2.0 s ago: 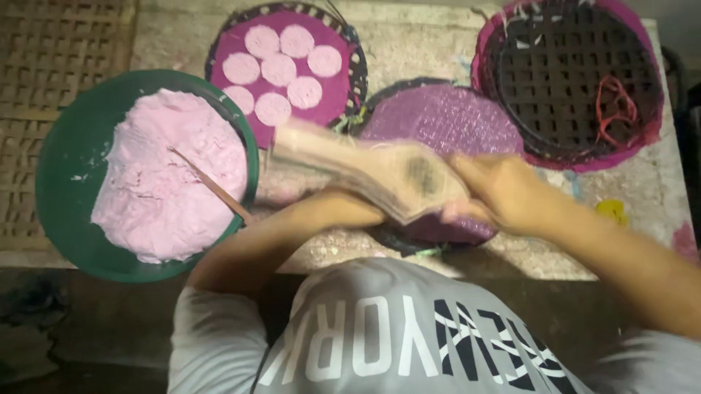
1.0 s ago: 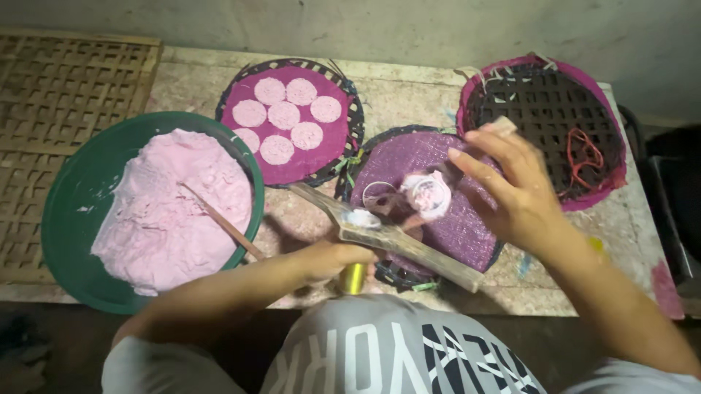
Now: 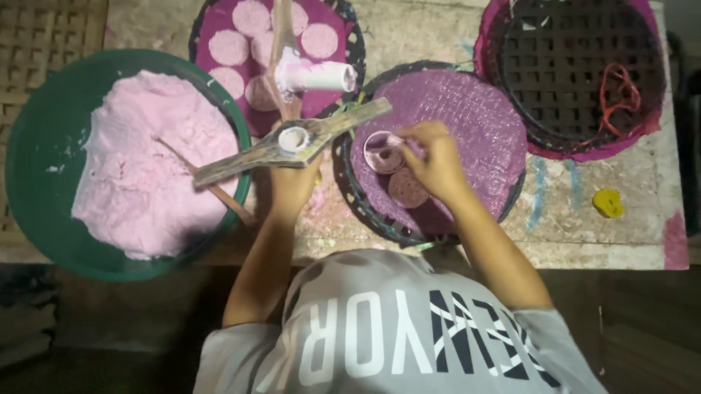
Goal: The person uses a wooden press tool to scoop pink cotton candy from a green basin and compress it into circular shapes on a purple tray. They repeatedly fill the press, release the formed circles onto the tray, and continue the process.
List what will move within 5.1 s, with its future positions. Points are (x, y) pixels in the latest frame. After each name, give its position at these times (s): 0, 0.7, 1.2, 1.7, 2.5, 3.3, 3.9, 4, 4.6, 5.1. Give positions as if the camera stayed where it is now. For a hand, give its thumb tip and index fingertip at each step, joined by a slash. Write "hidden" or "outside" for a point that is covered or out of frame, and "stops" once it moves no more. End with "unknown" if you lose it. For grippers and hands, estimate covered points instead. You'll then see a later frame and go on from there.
wooden press half with brass cylinder: (291, 142) (266, 165) (299, 166) (24, 210) (10, 189) (149, 187) (134, 185) (88, 184) (118, 149) (114, 147)
wooden press half with white plunger: (288, 74) (252, 92) (301, 87) outside outside (179, 120) (145, 108) (74, 104) (37, 43) (91, 26)
wooden spatula stick: (204, 180) (204, 180) (204, 180) (208, 170) (122, 142) (134, 161) (148, 181) (134, 159) (163, 135) (185, 202)
left hand: (325, 146)/(309, 135) (298, 164)/(283, 150) (314, 160)/(274, 120) (54, 165)/outside (33, 159)/(10, 159) (184, 193)/(167, 164) (158, 172)/(137, 147) (139, 164)/(112, 150) (146, 145)/(96, 118) (141, 157)/(157, 151)
right hand: (401, 146)/(399, 135) (392, 155)/(393, 142) (335, 189)/(302, 169) (236, 182)/(238, 170) (154, 155)/(117, 143) (188, 198)/(173, 180) (250, 189)/(224, 174) (242, 169)/(211, 151) (215, 156)/(198, 134) (207, 141)/(197, 95)

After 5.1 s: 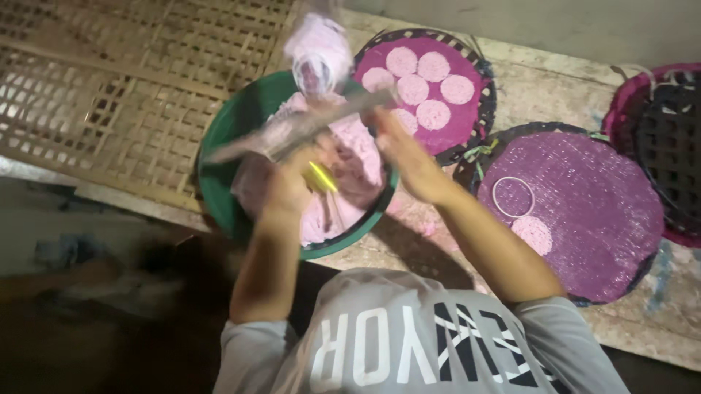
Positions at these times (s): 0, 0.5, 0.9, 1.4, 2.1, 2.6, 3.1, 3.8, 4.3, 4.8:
wooden press half with brass cylinder: (298, 134) (481, 228) (544, 227) (624, 201) (546, 224) (531, 219) (520, 200) (536, 200) (537, 195) (627, 208)
wooden press half with white plunger: (318, 44) (627, 274) (634, 247) (697, 224) (587, 204) (562, 204) (550, 192) (564, 188) (572, 195) (675, 227)
thin white ring mold: (513, 197) (513, 197) (516, 199) (519, 202) (526, 210) stops
left hand: (314, 145)/(324, 143) (494, 251)/(512, 227) (571, 254)/(597, 227) (490, 220)/(498, 214) (486, 134)/(506, 145) (470, 147)/(485, 154) (474, 122)/(485, 134) (493, 119)/(505, 129) (497, 197)/(496, 178) (507, 248)/(511, 184)
right hand: (379, 139)/(373, 104) (603, 283)/(643, 264) (656, 299)/(600, 237) (686, 287)/(635, 238) (622, 230)/(604, 273) (590, 224)/(591, 262) (577, 217)/(568, 239) (589, 210)/(590, 243) (602, 220)/(580, 230) (682, 265)/(635, 230)

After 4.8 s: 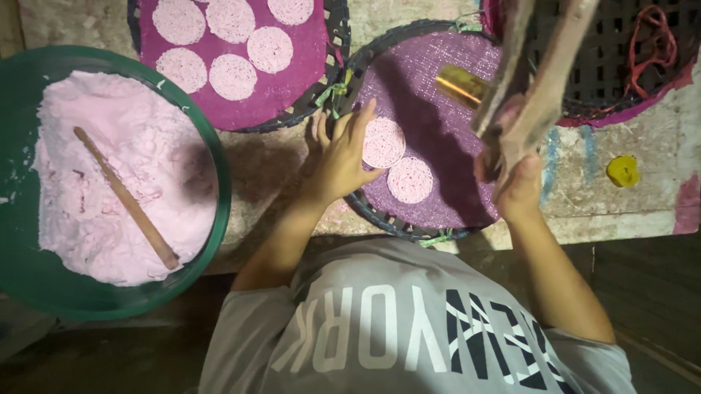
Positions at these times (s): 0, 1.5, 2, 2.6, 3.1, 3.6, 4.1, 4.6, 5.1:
wooden press half with brass cylinder: (489, 104) (531, 130) (418, 142) (404, 128) (394, 111) (482, 100) (384, 305) (190, 279) (38, 233)
wooden press half with white plunger: (533, 118) (583, 140) (451, 120) (428, 106) (416, 90) (522, 79) (418, 353) (395, 361) outside
thin white ring mold: (381, 142) (408, 114) (418, 132) stops
left hand: (386, 172)/(370, 99) (391, 141)/(397, 136) (330, 34)/(391, 34) (321, 43)/(349, 67) (310, 15)/(338, 46) (441, 81)/(458, 49) (392, 323)/(399, 308) (275, 332)/(292, 296) (128, 227)/(115, 202)
right hand: (536, 166)/(500, 125) (579, 189)/(527, 162) (486, 135)/(468, 174) (462, 118)/(477, 152) (450, 108)/(458, 125) (551, 123)/(560, 113) (472, 381)/(458, 285) (424, 353)/(422, 303) (183, 193)/(138, 168)

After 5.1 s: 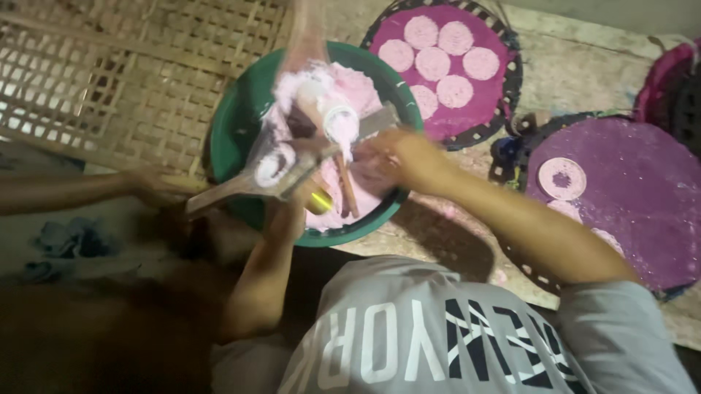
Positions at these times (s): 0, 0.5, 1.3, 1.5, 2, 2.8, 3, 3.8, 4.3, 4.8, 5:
wooden press half with brass cylinder: (272, 170) (242, 159) (304, 159) (285, 140) (287, 148) (323, 135) (326, 127) (237, 108) (462, 214) (560, 200) (599, 184)
wooden press half with white plunger: (301, 82) (248, 89) (347, 96) (302, 85) (295, 74) (317, 56) (328, 53) (243, 39) (641, 183) (614, 196) (665, 172)
wooden spatula stick: (346, 184) (384, 106) (413, 115) (371, 158) (402, 102) (380, 125) (366, 147) (370, 138) (310, 155) stops
left hand: (316, 187)/(318, 167) (275, 176)/(275, 152) (318, 179)/(331, 170) (296, 164)/(309, 146) (315, 162)/(316, 141) (338, 126)/(304, 81) (325, 111)/(309, 78) (270, 111)/(263, 96) (473, 237)/(492, 228) (590, 236)/(600, 207) (624, 143)/(648, 131)
right hand: (368, 171)/(353, 145) (427, 136)/(415, 117) (449, 146)/(439, 122) (427, 169)/(413, 146) (434, 147)/(413, 132) (431, 163)/(416, 130) (396, 190)/(386, 160) (424, 161)/(406, 144) (665, 182)/(681, 91) (622, 243)/(609, 190) outside/(618, 237)

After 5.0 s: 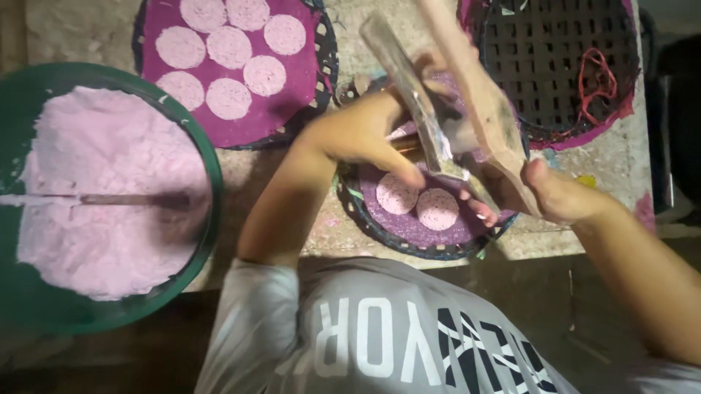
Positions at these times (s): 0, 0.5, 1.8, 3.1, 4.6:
wooden press half with brass cylinder: (436, 151) (398, 147) (500, 160) (532, 172) (401, 154)
wooden press half with white plunger: (493, 118) (428, 135) (536, 173) (563, 193) (427, 135)
thin white ring mold: (395, 157) (395, 157) (399, 140) (379, 158) (379, 158)
round tray with purple mesh: (434, 164) (434, 164) (434, 164) (430, 161) (433, 149)
left hand: (438, 118)/(464, 88) (327, 53)/(351, 78) (381, 161)/(393, 148) (363, 95)/(369, 72) (316, 67)/(347, 88)
right hand: (537, 166)/(469, 188) (454, 159)/(450, 186) (537, 205)/(491, 178) (559, 228)/(518, 186) (456, 150)/(452, 182)

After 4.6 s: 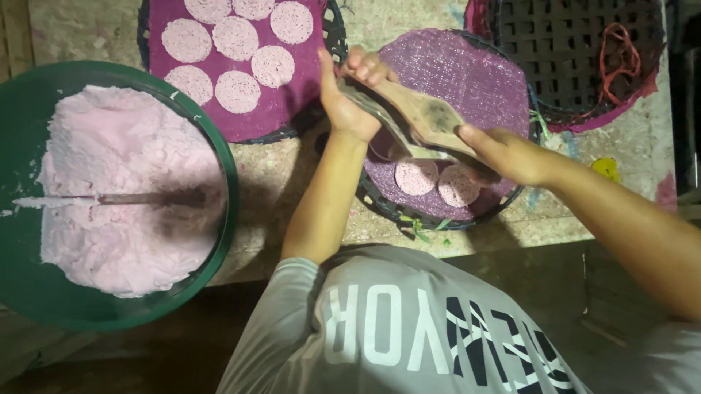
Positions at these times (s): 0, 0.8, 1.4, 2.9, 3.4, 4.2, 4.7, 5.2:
wooden press half with brass cylinder: (407, 137) (386, 127) (404, 121) (324, 192) (269, 195) (271, 192) (245, 197) (21, 280)
wooden press half with white plunger: (434, 116) (407, 111) (424, 104) (413, 111) (291, 114) (286, 117) (255, 113) outside
wooden spatula stick: (115, 199) (115, 199) (115, 199) (115, 199) (115, 199) (115, 199) (115, 199) (149, 183)
left hand: (318, 51)/(350, 71) (302, 44)/(329, 69) (327, 50)/(349, 63) (342, 243)/(354, 222) (297, 188)/(288, 169) (299, 189)/(289, 169) (278, 202)/(268, 183) (46, 243)/(29, 233)
right hand: (464, 130)/(460, 164) (430, 125)/(443, 136) (451, 115)/(461, 123) (472, 93)/(472, 74) (417, 142)/(408, 118) (408, 130)/(403, 124) (425, 138)/(410, 121) (189, 168)/(166, 166)

